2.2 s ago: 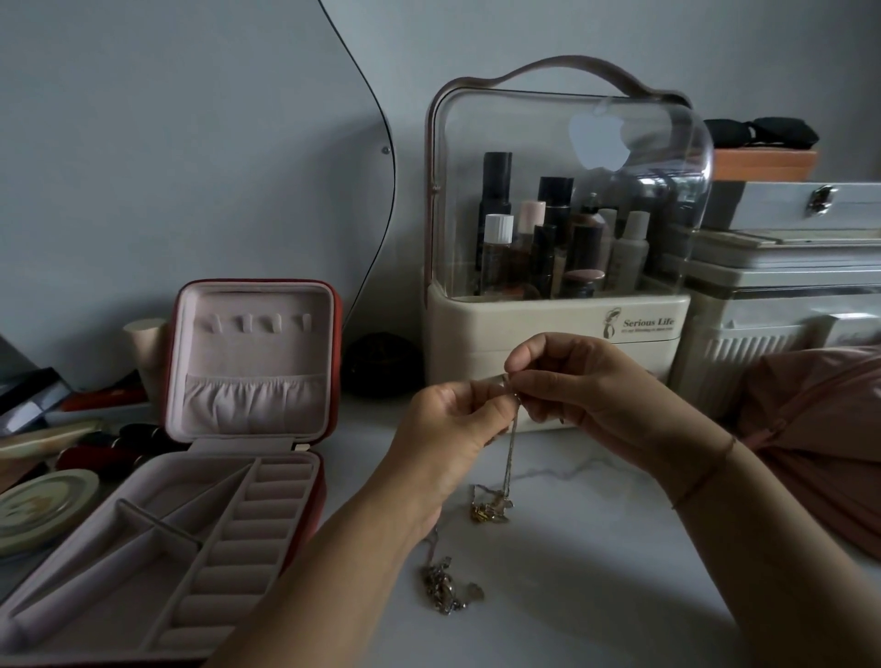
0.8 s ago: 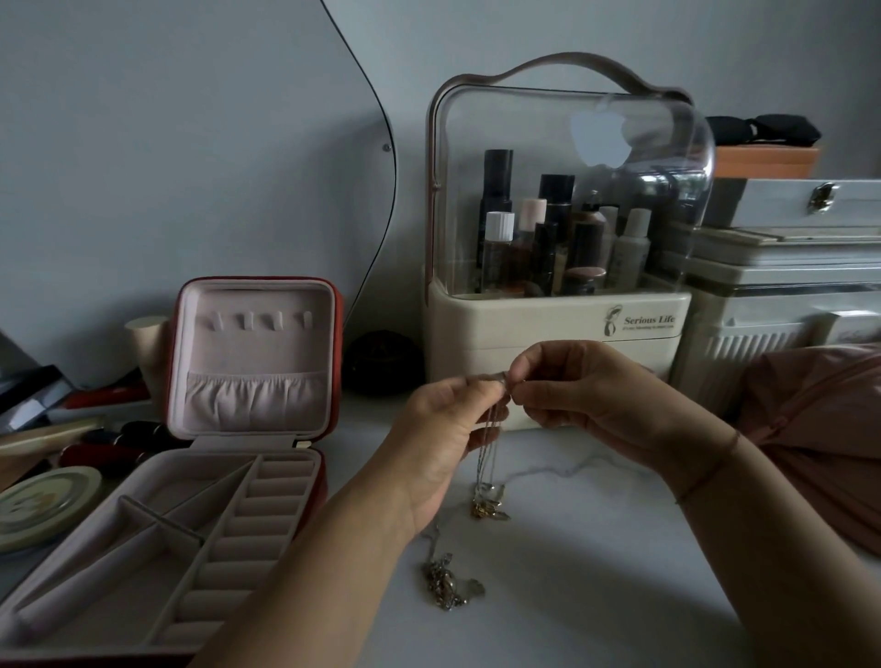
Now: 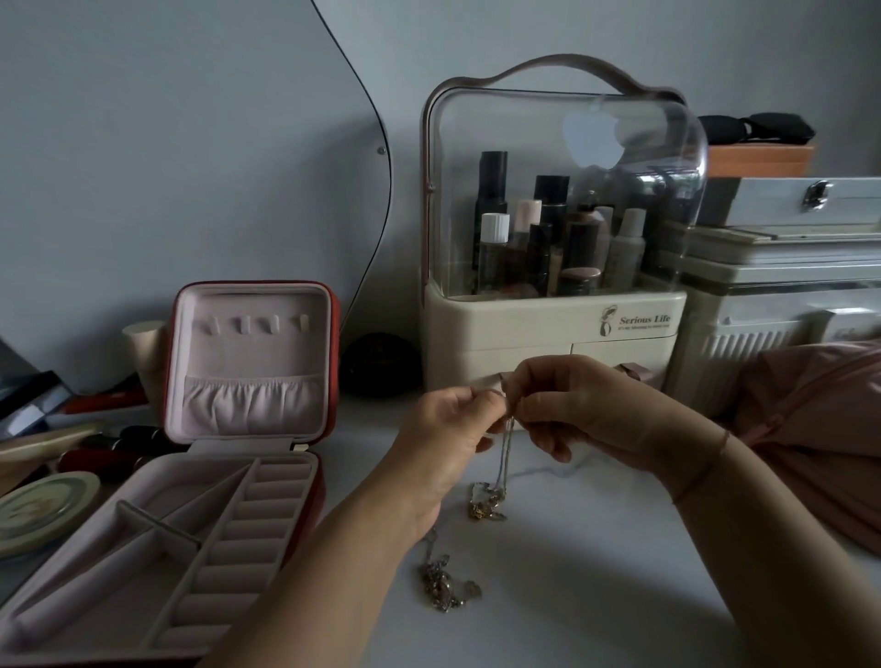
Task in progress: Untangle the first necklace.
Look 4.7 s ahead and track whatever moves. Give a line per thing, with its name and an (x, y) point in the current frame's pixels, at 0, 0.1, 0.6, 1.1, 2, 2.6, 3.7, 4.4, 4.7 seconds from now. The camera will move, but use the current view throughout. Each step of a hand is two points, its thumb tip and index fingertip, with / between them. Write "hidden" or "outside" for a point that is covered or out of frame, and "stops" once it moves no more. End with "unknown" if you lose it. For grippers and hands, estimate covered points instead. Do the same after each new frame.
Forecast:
left hand: (504, 392)/(522, 410) (503, 395)/(522, 416) (505, 396)/(522, 411) (496, 398)/(493, 390) (500, 399)/(517, 382) (493, 406)/(506, 405) (497, 386)/(503, 395) (504, 405)/(506, 408) (510, 411)/(508, 411)
right hand: (511, 410)/(500, 409) (513, 399)/(503, 399) (516, 415)/(504, 415) (512, 398)/(509, 399) (514, 392)/(509, 389) (509, 392)/(502, 402) (524, 365)/(500, 367) (525, 363)/(506, 371) (522, 364)/(509, 374)

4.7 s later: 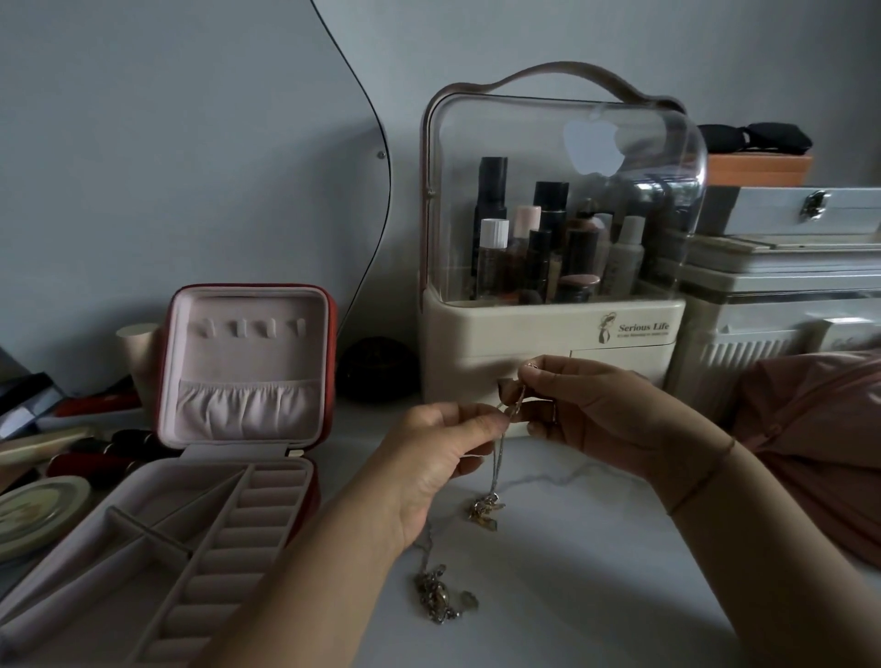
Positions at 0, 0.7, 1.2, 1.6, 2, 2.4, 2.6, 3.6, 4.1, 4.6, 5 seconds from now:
thin chain necklace with gold pendants: (496, 472) (489, 477) (508, 481) (499, 482) (492, 458) (519, 419) (531, 407) (553, 412) (524, 459) (506, 443) (505, 414)
left hand: (508, 419)/(506, 419) (487, 396)/(485, 394) (519, 404)/(512, 412) (504, 415)/(506, 417) (484, 389)/(486, 391) (501, 422)/(493, 413) (492, 434)/(488, 428) (474, 464)/(503, 448) (519, 398)/(523, 388) (472, 363)/(470, 393) (468, 364)/(461, 389)
right hand: (520, 372)/(508, 381) (518, 416)/(503, 401) (526, 376)/(521, 367) (523, 382)/(519, 368) (518, 389)/(514, 374) (582, 322)/(588, 310) (613, 304)/(622, 295) (589, 306)/(598, 297) (504, 378)/(504, 366) (539, 345)/(537, 348) (587, 314)/(591, 317)

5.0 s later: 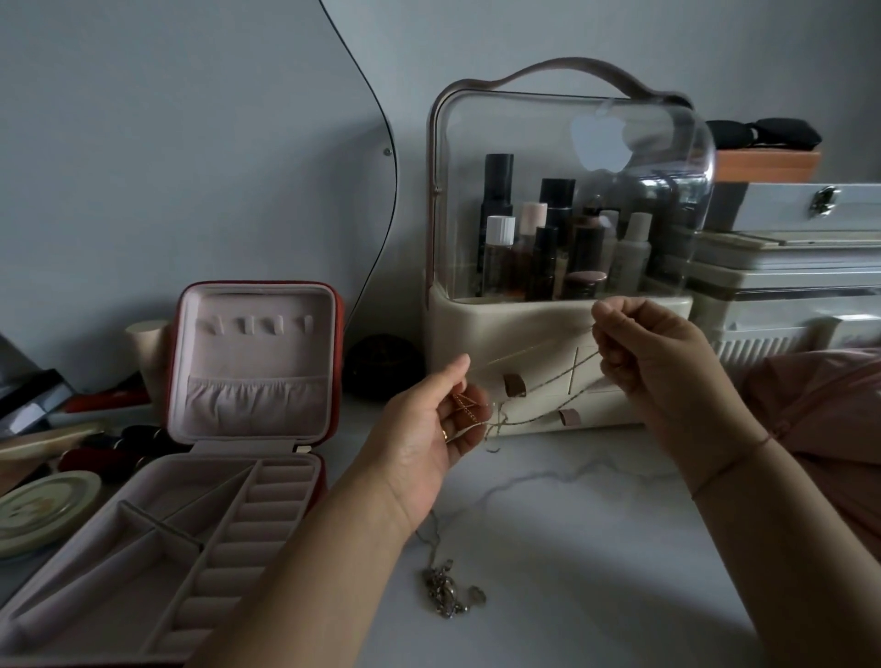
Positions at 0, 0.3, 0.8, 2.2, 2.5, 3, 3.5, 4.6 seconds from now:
thin chain necklace with gold pendants: (512, 410) (518, 381) (524, 401) (568, 448) (550, 417) (526, 464) (494, 476) (479, 472)
left hand: (475, 360)/(468, 385) (463, 348)/(449, 383) (454, 365)/(461, 376) (453, 365)/(456, 381) (459, 370)/(459, 388) (496, 375)/(524, 387) (499, 384)/(504, 398) (472, 388)/(488, 403)
right hand: (594, 310)/(598, 314) (617, 310)/(614, 311) (623, 304)/(627, 309) (635, 301)/(637, 304) (623, 298)/(622, 299) (529, 392)/(495, 381) (517, 379)/(495, 358) (512, 375)/(498, 363)

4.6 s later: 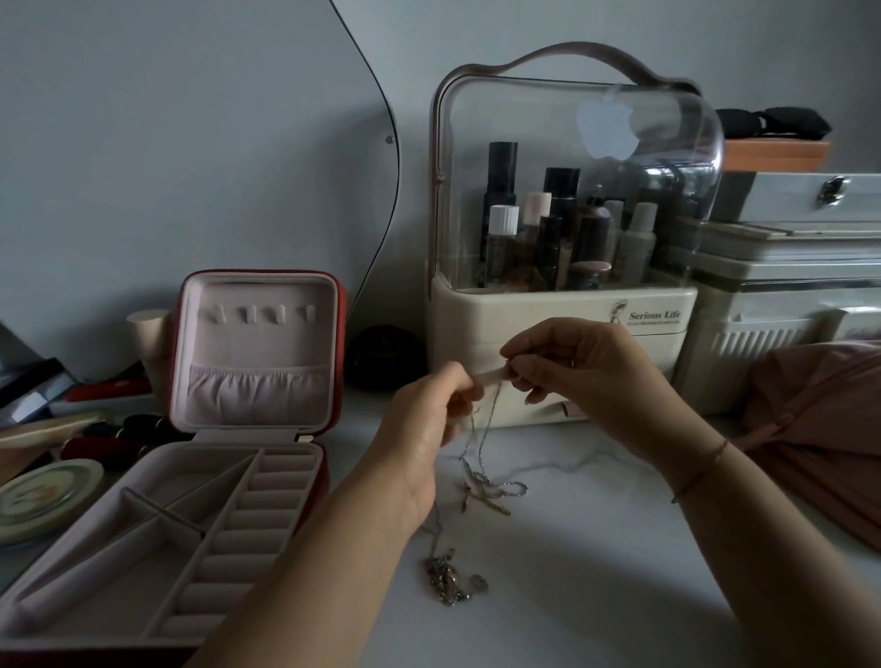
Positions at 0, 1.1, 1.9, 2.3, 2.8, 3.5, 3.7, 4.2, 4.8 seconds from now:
thin chain necklace with gold pendants: (482, 461) (504, 461) (544, 396) (535, 419) (511, 429) (489, 453) (498, 448) (495, 450) (491, 443)
left hand: (475, 378)/(491, 393) (520, 369)/(515, 380) (464, 357)/(478, 367) (479, 376)/(491, 390) (511, 387)/(514, 388) (518, 385)/(529, 383) (508, 381)/(531, 381) (513, 375)/(528, 384) (511, 386)/(530, 392)
right hand: (515, 365)/(501, 353) (516, 358)/(506, 350) (596, 314)/(584, 310) (624, 294)/(613, 289) (544, 343)/(527, 340) (523, 358)/(514, 354) (525, 355)/(515, 349) (519, 368)/(506, 362) (519, 355)/(511, 347)

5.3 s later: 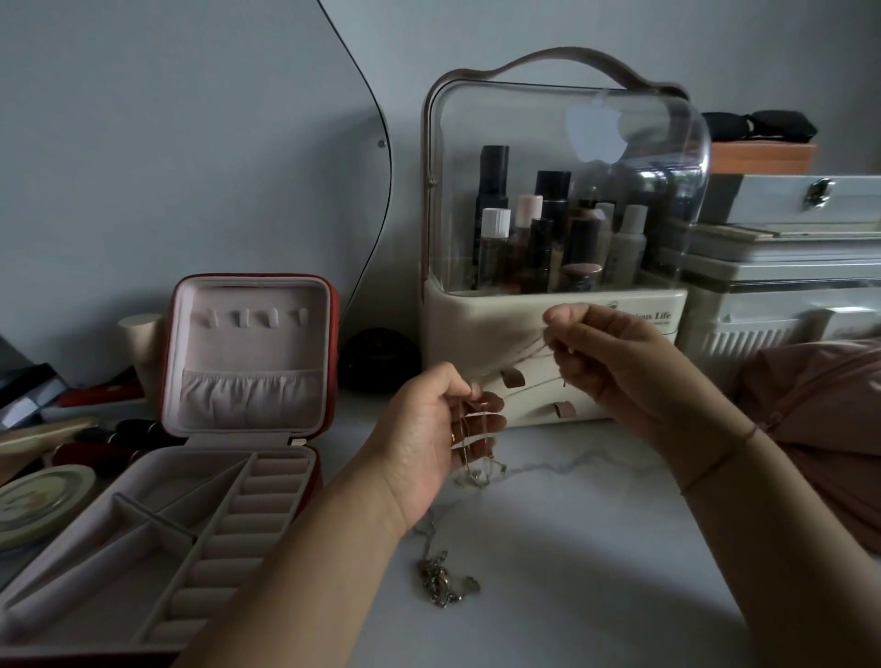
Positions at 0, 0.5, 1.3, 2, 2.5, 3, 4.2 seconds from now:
thin chain necklace with gold pendants: (489, 420) (541, 377) (538, 389) (570, 429) (531, 484) (534, 480) (556, 398)
left hand: (474, 388)/(481, 394) (445, 387)/(451, 394) (455, 368)/(444, 373) (498, 356)/(524, 381) (526, 391)/(533, 386) (480, 363)/(490, 370) (483, 445)/(506, 430)
right hand: (552, 331)/(541, 330) (634, 288)/(641, 293) (628, 282)/(626, 278) (558, 334)/(548, 333) (525, 373)/(514, 366) (537, 368)/(520, 368) (607, 109)/(608, 85)

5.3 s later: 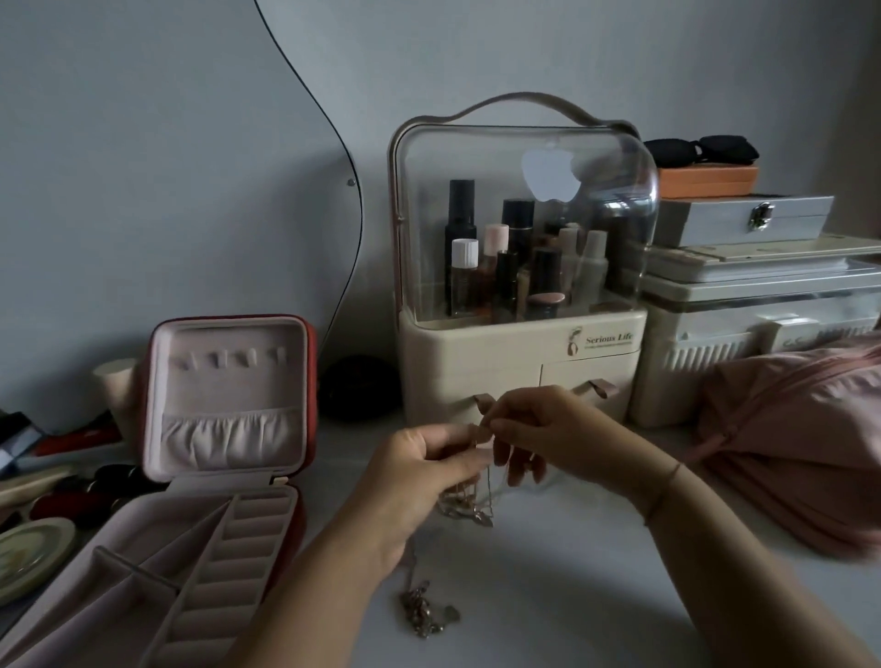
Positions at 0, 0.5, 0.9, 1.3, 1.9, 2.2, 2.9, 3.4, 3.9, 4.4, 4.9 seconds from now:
thin chain necklace with gold pendants: (479, 496) (474, 486) (481, 484) (475, 483) (478, 474) (484, 485) (476, 481) (474, 494) (478, 485) (503, 450) (515, 382)
left hand: (491, 456)/(499, 432) (476, 459)/(488, 406) (478, 434)/(480, 401) (461, 419)/(461, 399) (464, 422)/(473, 414) (497, 438)/(501, 419) (448, 404)/(469, 424) (453, 412)/(462, 419) (469, 418)/(483, 432) (412, 381)/(425, 357) (406, 380)/(415, 355)
right hand: (489, 430)/(481, 436) (498, 452)/(476, 429) (488, 455)/(467, 441) (496, 462)/(480, 466) (497, 418)/(491, 426) (493, 421)/(485, 429) (493, 422)/(483, 434) (497, 425)/(484, 429) (532, 364)/(528, 382) (590, 332)/(579, 346) (583, 270)/(579, 292)

